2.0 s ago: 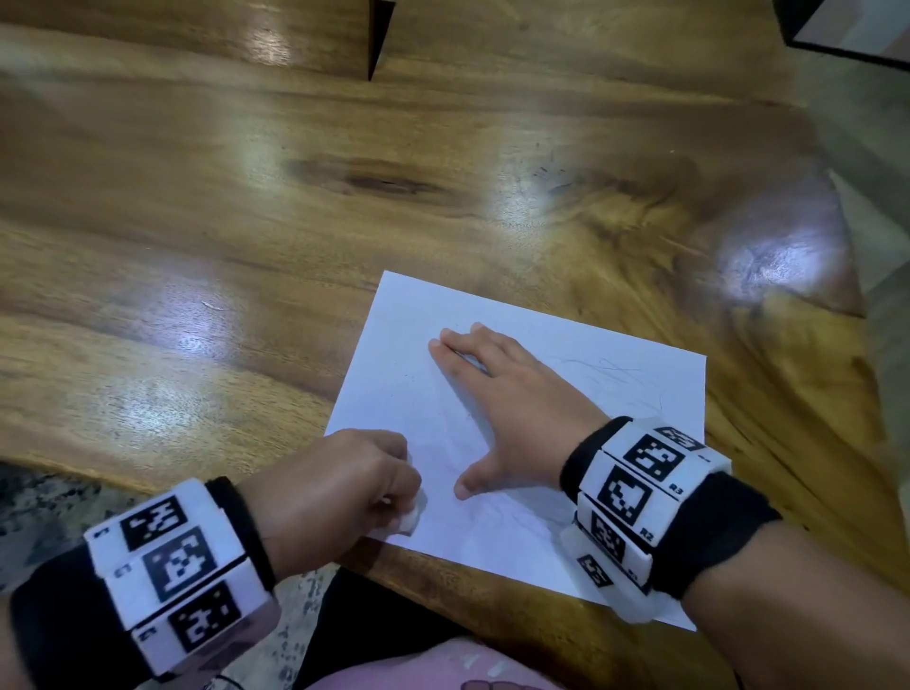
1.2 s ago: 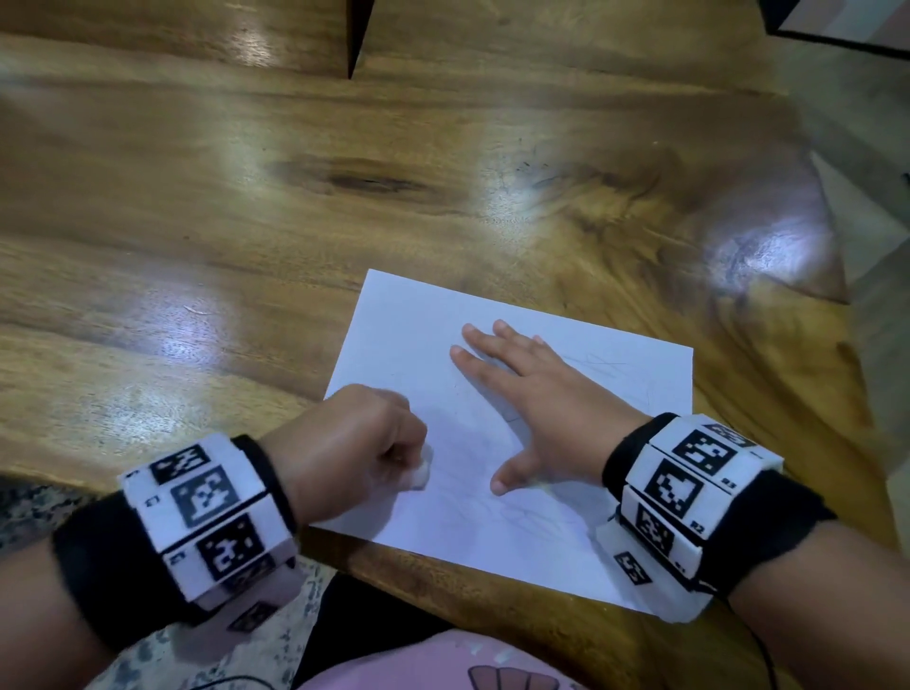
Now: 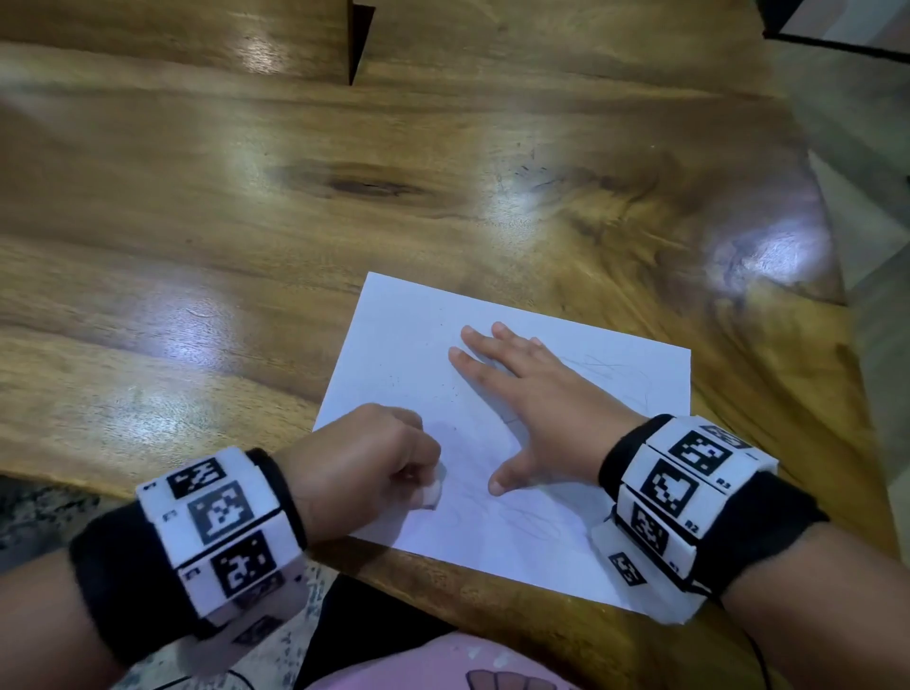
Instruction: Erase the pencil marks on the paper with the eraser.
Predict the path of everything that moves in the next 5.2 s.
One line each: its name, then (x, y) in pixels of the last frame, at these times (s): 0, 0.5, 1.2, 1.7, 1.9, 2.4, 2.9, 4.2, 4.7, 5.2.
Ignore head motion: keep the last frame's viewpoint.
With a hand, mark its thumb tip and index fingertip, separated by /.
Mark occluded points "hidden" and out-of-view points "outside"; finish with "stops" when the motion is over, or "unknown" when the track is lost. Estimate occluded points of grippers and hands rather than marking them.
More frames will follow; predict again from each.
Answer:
small white eraser: (429, 492) (434, 451) (439, 495) (444, 431) (444, 481) (438, 516) (435, 418) (457, 322) (462, 338) (472, 371)
left hand: (422, 490)/(416, 498) (433, 459)/(421, 468) (430, 490)/(430, 503) (455, 433)/(441, 440) (441, 480)/(429, 490) (421, 511)/(436, 523) (441, 416)/(429, 417) (458, 318)/(457, 314) (468, 336)/(458, 335) (475, 362)/(475, 355)
right hand: (480, 486)/(445, 341) (479, 485)/(444, 339) (479, 486)/(444, 340) (479, 485)/(444, 339) (479, 485)/(444, 340) (480, 485)/(446, 340) (508, 473)/(519, 313) (489, 482)/(481, 323) (490, 483)/(493, 316) (490, 482)/(496, 315)

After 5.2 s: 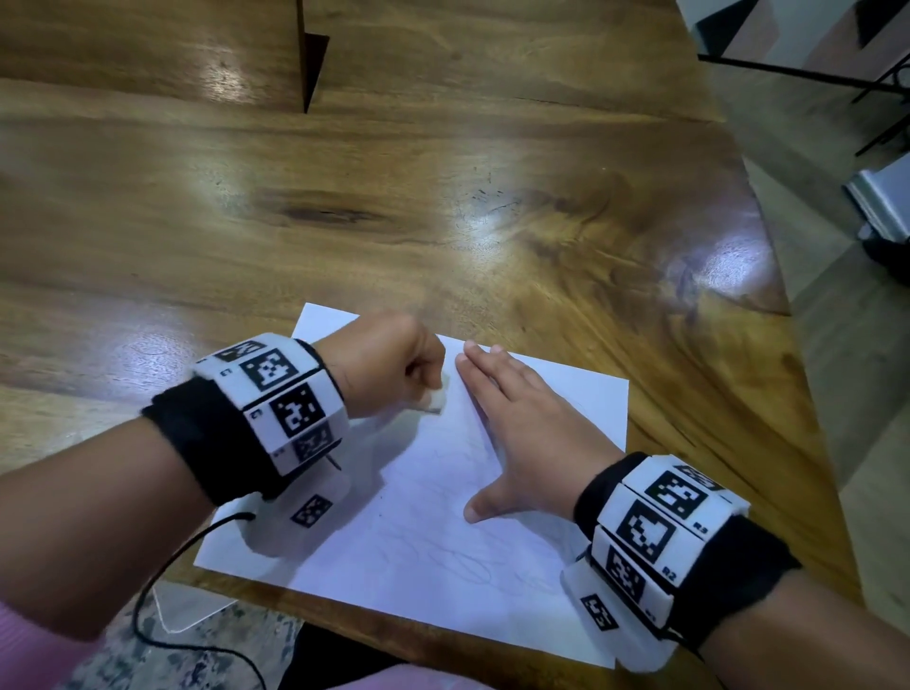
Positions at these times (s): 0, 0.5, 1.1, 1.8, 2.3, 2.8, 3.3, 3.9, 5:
small white eraser: (434, 398) (440, 407) (456, 364) (442, 377) (416, 437) (403, 389) (398, 465) (393, 415) (393, 447)
left hand: (437, 389)/(436, 382) (434, 401)/(427, 402) (456, 363)/(458, 357) (441, 378)/(442, 365) (413, 428)/(413, 425) (416, 381)/(399, 394) (408, 468)/(388, 467) (397, 410)/(395, 400) (385, 448)/(382, 451)
right hand: (456, 512)/(456, 341) (464, 511)/(474, 336) (471, 509)/(481, 340) (471, 509)/(477, 339) (471, 509)/(460, 346) (471, 509)/(463, 347) (472, 508)/(461, 348) (461, 517)/(448, 358) (463, 514)/(450, 355)

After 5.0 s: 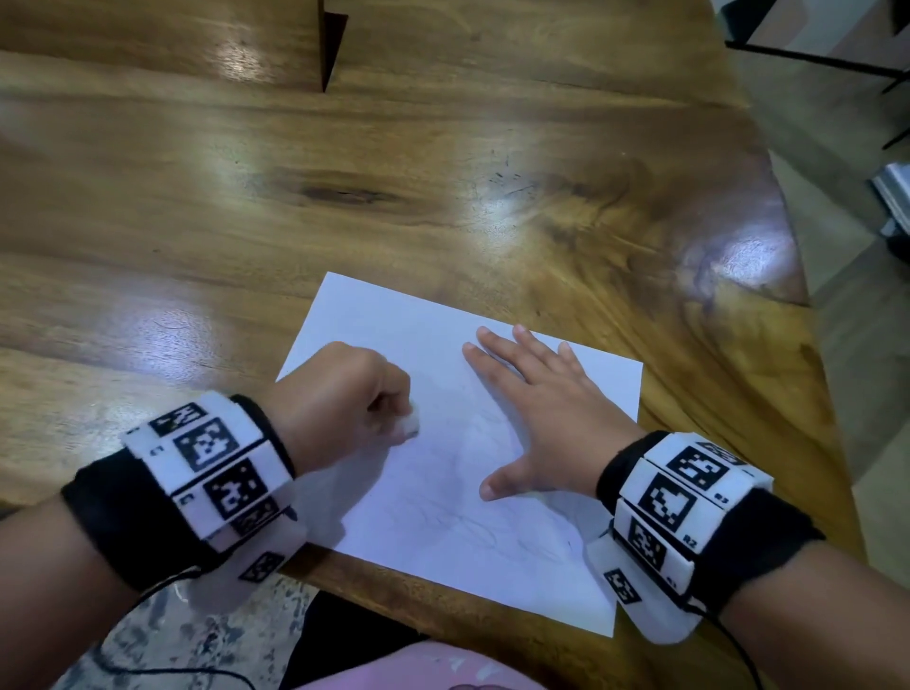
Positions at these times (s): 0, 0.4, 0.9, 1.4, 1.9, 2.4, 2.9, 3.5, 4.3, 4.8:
small white eraser: (407, 424) (400, 465) (390, 539) (404, 478) (396, 449) (393, 476) (458, 395) (471, 344) (478, 353) (460, 427)
left hand: (399, 424)/(396, 427) (395, 468)/(385, 475) (372, 534)/(377, 541) (396, 480)/(390, 488) (392, 457)/(381, 466) (382, 471)/(386, 475) (462, 392)/(457, 382) (471, 334)/(472, 329) (478, 346)/(477, 343) (460, 424)/(451, 419)
right hand: (474, 492)/(464, 336) (473, 491)/(463, 335) (473, 491)/(463, 335) (473, 491)/(463, 335) (472, 491)/(463, 334) (472, 493)/(488, 322) stops

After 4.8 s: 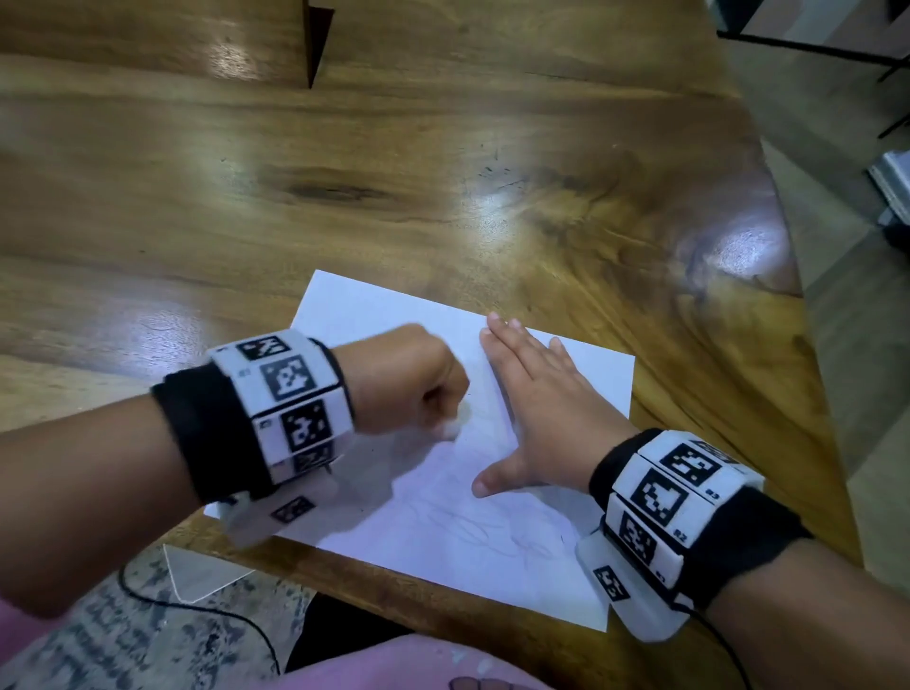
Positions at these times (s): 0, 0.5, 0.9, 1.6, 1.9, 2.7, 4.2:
small white eraser: (451, 424) (430, 436) (429, 420) (414, 498) (405, 497) (436, 479) (436, 493)
left hand: (451, 421)/(442, 416) (429, 426)/(421, 424) (429, 414)/(424, 414) (399, 483)/(398, 495) (388, 498)/(384, 507) (423, 473)/(416, 486) (428, 490)/(420, 500)

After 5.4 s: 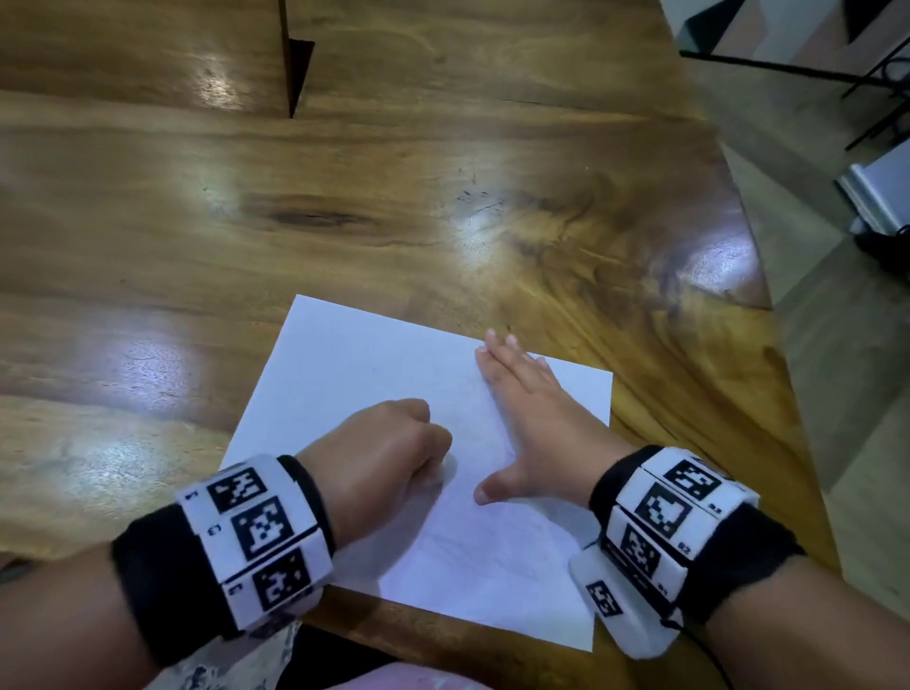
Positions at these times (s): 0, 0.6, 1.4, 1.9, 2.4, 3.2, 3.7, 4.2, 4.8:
small white eraser: (442, 471) (464, 398) (472, 363) (487, 403) (480, 409) (458, 440) (464, 421) (475, 408) (483, 398)
left hand: (420, 471)/(417, 482) (471, 395)/(463, 391) (478, 364)/(473, 358) (486, 394)/(486, 392) (480, 397)/(481, 391) (449, 428)/(451, 433) (458, 419)/(460, 424) (477, 405)/(473, 400) (480, 391)/(477, 391)
right hand: (465, 501)/(473, 339) (487, 505)/(500, 346) stops

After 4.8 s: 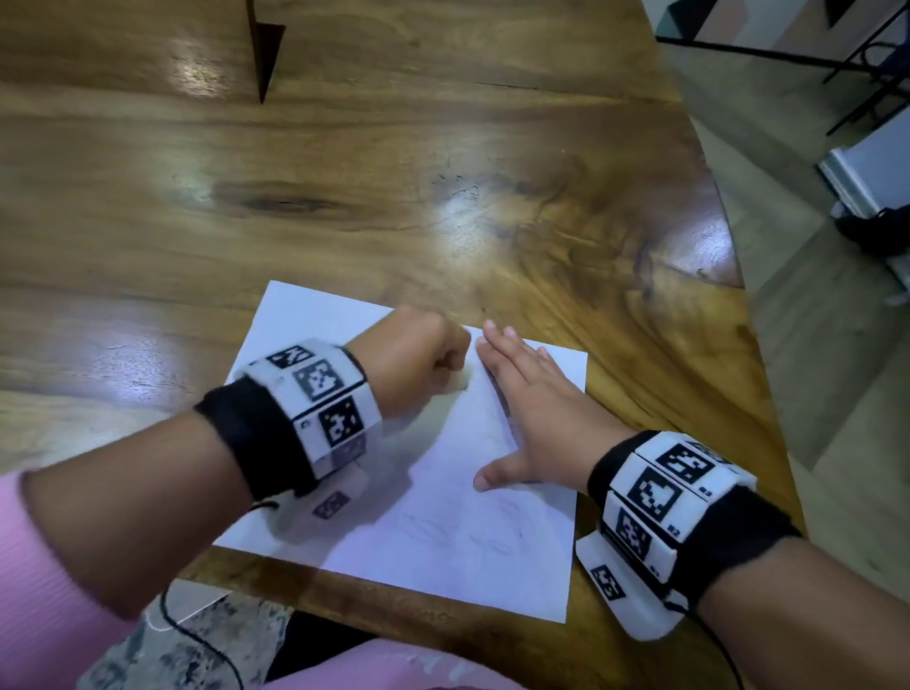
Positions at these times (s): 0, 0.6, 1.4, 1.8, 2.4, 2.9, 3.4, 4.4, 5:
small white eraser: (458, 378) (430, 488) (406, 536) (403, 535) (439, 489) (419, 547) (448, 497) (451, 472) (467, 477)
left hand: (454, 372)/(452, 372) (425, 475)/(423, 481) (395, 524)/(397, 538) (399, 525)/(399, 536) (428, 490)/(423, 504) (408, 535)/(422, 545) (437, 495)/(425, 502) (452, 460)/(455, 455) (462, 467)/(460, 477)
right hand: (463, 487)/(473, 329) (463, 486)/(475, 328) (463, 486)/(475, 330) (463, 484)/(475, 329) (463, 484)/(475, 331) (464, 486)/(474, 330) (463, 484)/(475, 330) (487, 495)/(484, 336) (484, 491)/(483, 334)

